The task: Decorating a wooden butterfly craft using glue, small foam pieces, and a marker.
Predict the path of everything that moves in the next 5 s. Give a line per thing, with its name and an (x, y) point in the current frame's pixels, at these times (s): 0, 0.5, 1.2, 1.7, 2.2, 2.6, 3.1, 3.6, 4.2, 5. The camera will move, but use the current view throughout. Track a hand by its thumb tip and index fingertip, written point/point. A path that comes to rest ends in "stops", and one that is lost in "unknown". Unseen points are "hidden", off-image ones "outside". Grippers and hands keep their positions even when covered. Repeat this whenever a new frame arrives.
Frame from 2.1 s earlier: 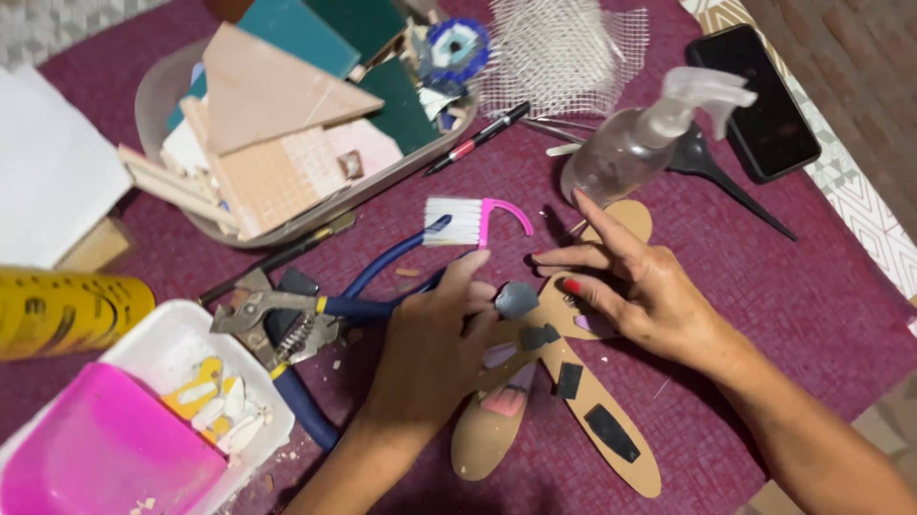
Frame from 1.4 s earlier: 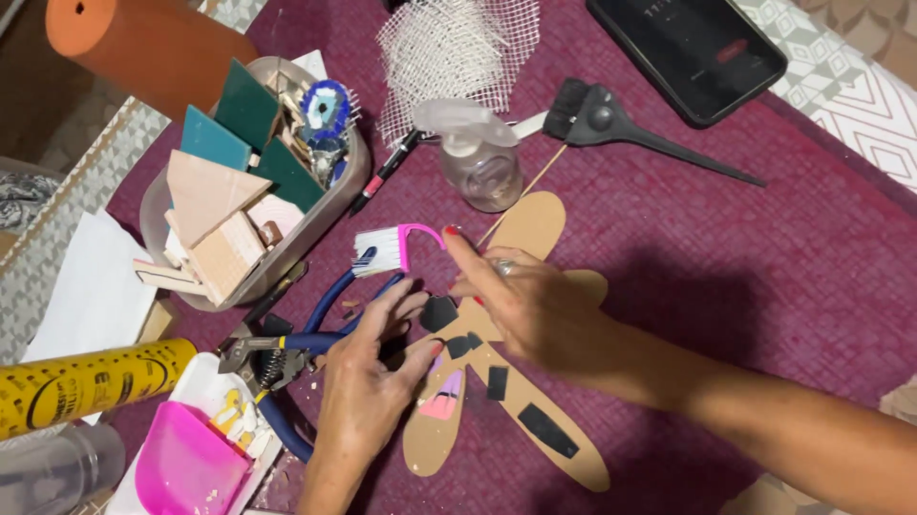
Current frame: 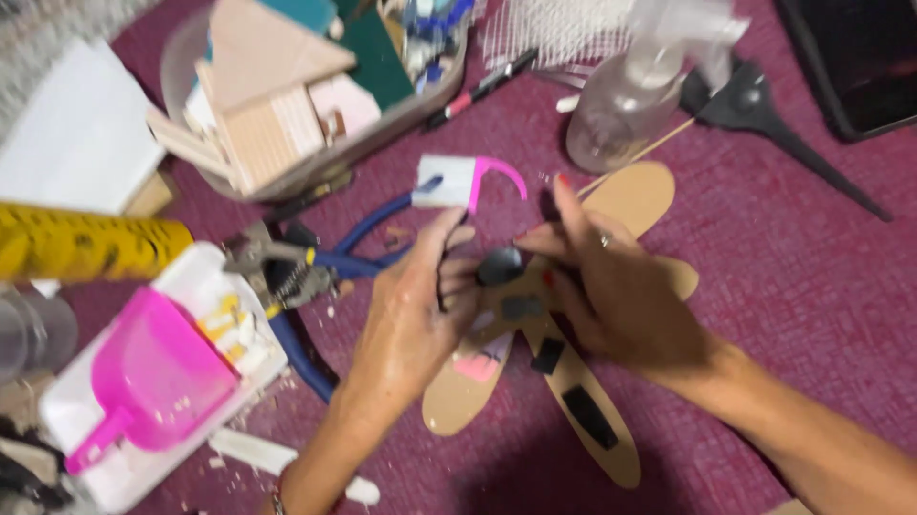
round black tile piece: (499, 266) (499, 266) (492, 275) (489, 278) (489, 277) (481, 281) (478, 280) (484, 272) (476, 281) (515, 6)
left hand: (468, 295)/(467, 208) (426, 283)/(418, 221) (508, 326)/(439, 227) (518, 351)/(454, 246) (484, 351)/(457, 251) (479, 328)/(432, 250) (440, 302)/(392, 231) (497, 295)/(428, 209) (479, 296)/(429, 217) (521, 9)/outside
right hand: (544, 265)/(553, 182) (586, 253)/(561, 198) (529, 311)/(548, 324) (526, 311)/(546, 330) (521, 310)/(540, 333) (513, 312)/(532, 333) (572, 278)/(565, 293) (538, 306)/(521, 297) (551, 281)/(542, 290) outside

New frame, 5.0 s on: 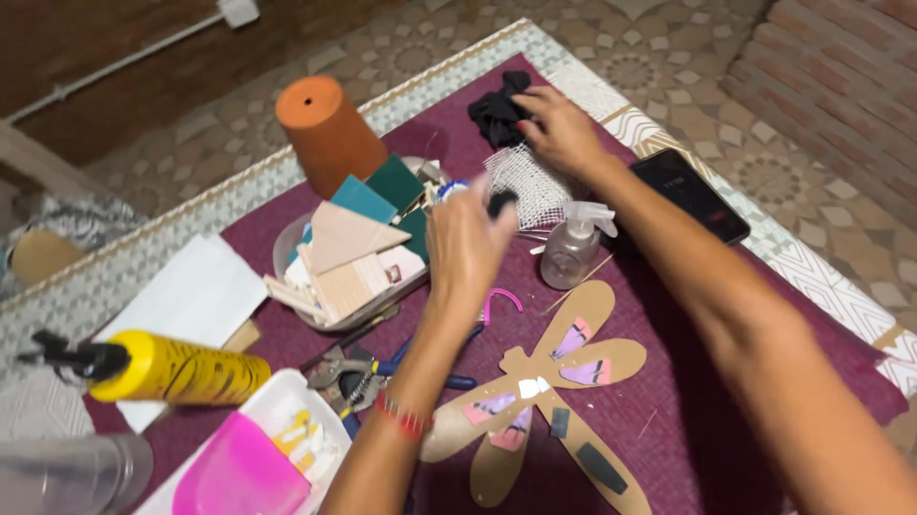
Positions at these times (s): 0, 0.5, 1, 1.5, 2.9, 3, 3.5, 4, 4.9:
round black tile piece: (502, 203) (468, 128) (330, 407) outside hidden hidden outside hidden hidden
black cloth: (499, 112) (590, 17) (840, 155) (666, 479) (444, 432) (449, 437) (404, 502) outside outside
left hand: (505, 204)/(491, 195) (484, 133)/(468, 108) (318, 405)/(313, 382) outside outside outside outside/(305, 494) outside/(345, 511) outside/(346, 505)
right hand: (520, 124)/(512, 96) outside outside (733, 425)/(702, 414) (614, 471)/(605, 460) (607, 477)/(600, 466) (426, 454)/(421, 450) (380, 502)/(381, 507) (398, 485)/(391, 497)

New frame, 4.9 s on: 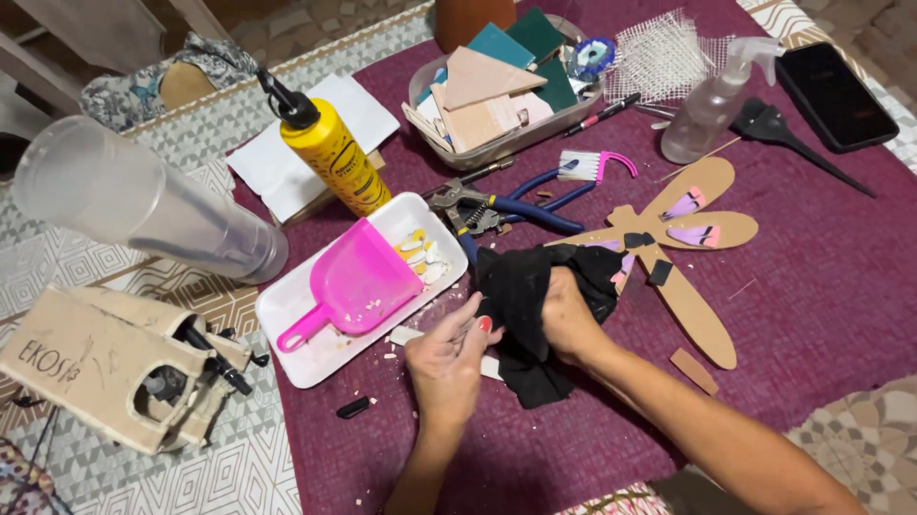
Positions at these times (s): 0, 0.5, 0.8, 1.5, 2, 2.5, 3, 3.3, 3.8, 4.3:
round black tile piece: hidden (467, 309) (459, 307) (439, 304) (528, 265) (610, 216) (624, 218) stops
black cloth: (533, 312) (532, 310) (524, 312) (639, 141) (645, 69) (648, 37) stops
left hand: (484, 322)/(478, 295) (461, 314)/(452, 303) (467, 320)/(459, 295) (447, 311)/(422, 272) (531, 271)/(515, 253) (617, 231)/(607, 195) (625, 223)/(636, 203) (613, 224)/(626, 176) (609, 224)/(617, 186) (610, 222)/(619, 189)
right hand: (514, 300)/(511, 303) (515, 294)/(523, 306) (510, 300)/(524, 317) (599, 100)/(606, 126) unknown

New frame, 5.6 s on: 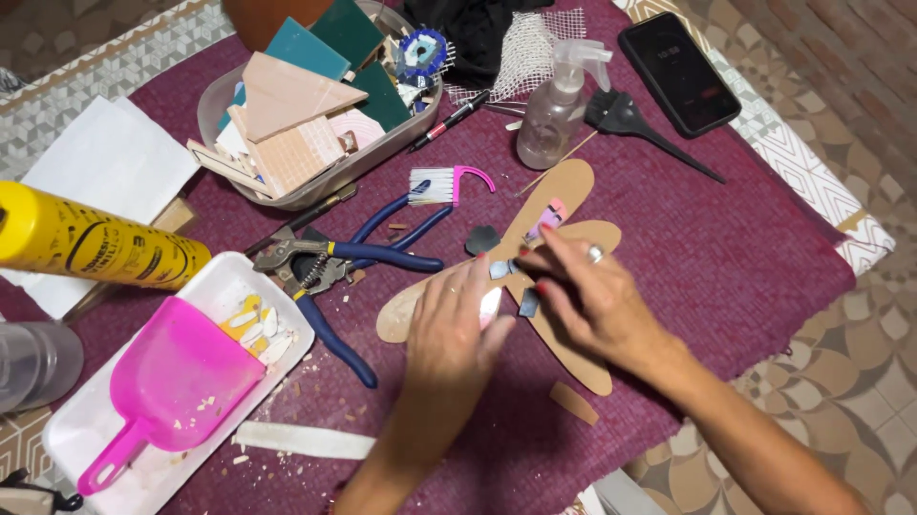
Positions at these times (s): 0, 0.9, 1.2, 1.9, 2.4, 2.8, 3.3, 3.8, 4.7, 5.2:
black and red marker: (449, 120) (449, 120) (449, 120) (434, 134) (424, 144) (488, 186) (578, 222) (565, 228) stops
tiny black tile piece: (513, 266) hidden hidden (560, 322) stops
pink and lilac tile piece: (489, 305) (482, 312) (481, 316) (464, 316) stops
left hand: (511, 315)/(487, 259) (478, 328)/(478, 307) (475, 332)/(482, 305) (386, 465)/(407, 441) (374, 482)/(388, 465) (451, 443)/(468, 414) (492, 398)/(507, 376) (500, 403)/(516, 380) (497, 409)/(515, 383) (497, 412)/(514, 385)
right hand: (542, 283)/(545, 228) (536, 347)/(521, 330) (541, 364)/(530, 334) (452, 154)/(444, 154) (454, 127)/(450, 120) (509, 203)/(487, 190) (576, 221)/(557, 208) (563, 222)/(558, 224) stops

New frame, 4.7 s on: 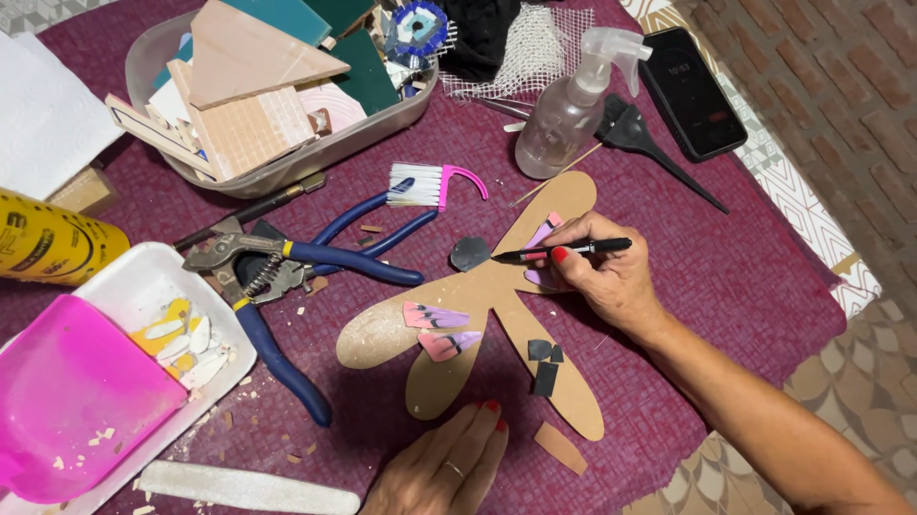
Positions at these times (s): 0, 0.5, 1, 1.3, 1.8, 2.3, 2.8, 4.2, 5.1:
black and red marker: (562, 250) (562, 250) (577, 255) (437, 255) (262, 387) outside outside outside outside
left hand: (480, 460)/(501, 428) (480, 464)/(500, 430) (480, 471)/(502, 436) (492, 467)/(505, 448) outside outside outside outside outside/(386, 480)
right hand: (558, 246)/(550, 246) (562, 245)/(552, 247) (577, 258)/(573, 251) (490, 285)/(452, 265) (335, 360)/(314, 312) outside outside outside outside/(413, 488)

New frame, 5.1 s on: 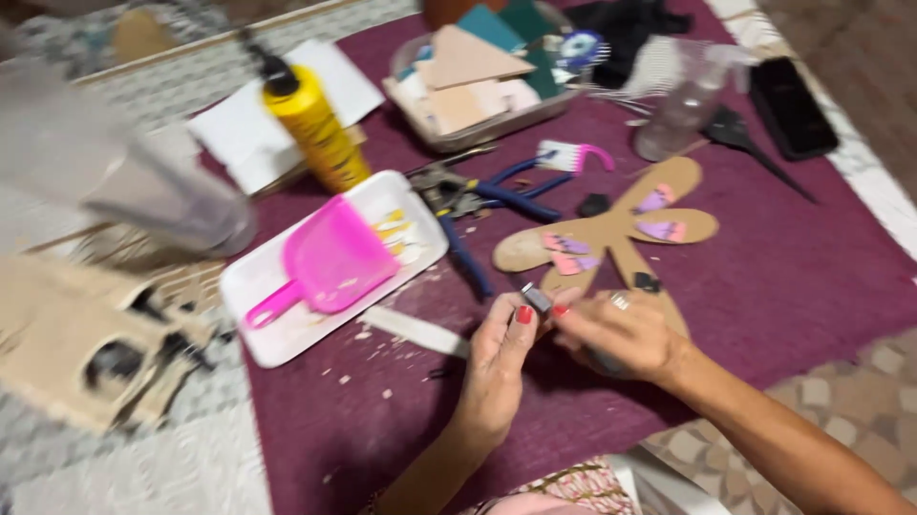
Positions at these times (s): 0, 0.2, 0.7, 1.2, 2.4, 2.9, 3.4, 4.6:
black and red marker: (542, 302) (711, 216) (690, 201) (671, 202) (682, 198) (679, 199) (673, 202) (674, 194)
left hand: (532, 318)/(549, 300) (620, 346)/(620, 307) (589, 314)/(592, 305) (587, 309)/(589, 308) (600, 219)/(597, 174) (597, 216)/(597, 178) (596, 216)/(598, 179) (593, 219)/(593, 185)
right hand: (570, 337)/(562, 313) (690, 217)/(690, 215) (671, 199)/(659, 199) (654, 205)/(647, 201) (664, 198)/(657, 193) (658, 200)/(652, 196) (649, 204)/(645, 201) (652, 195)/(640, 197)

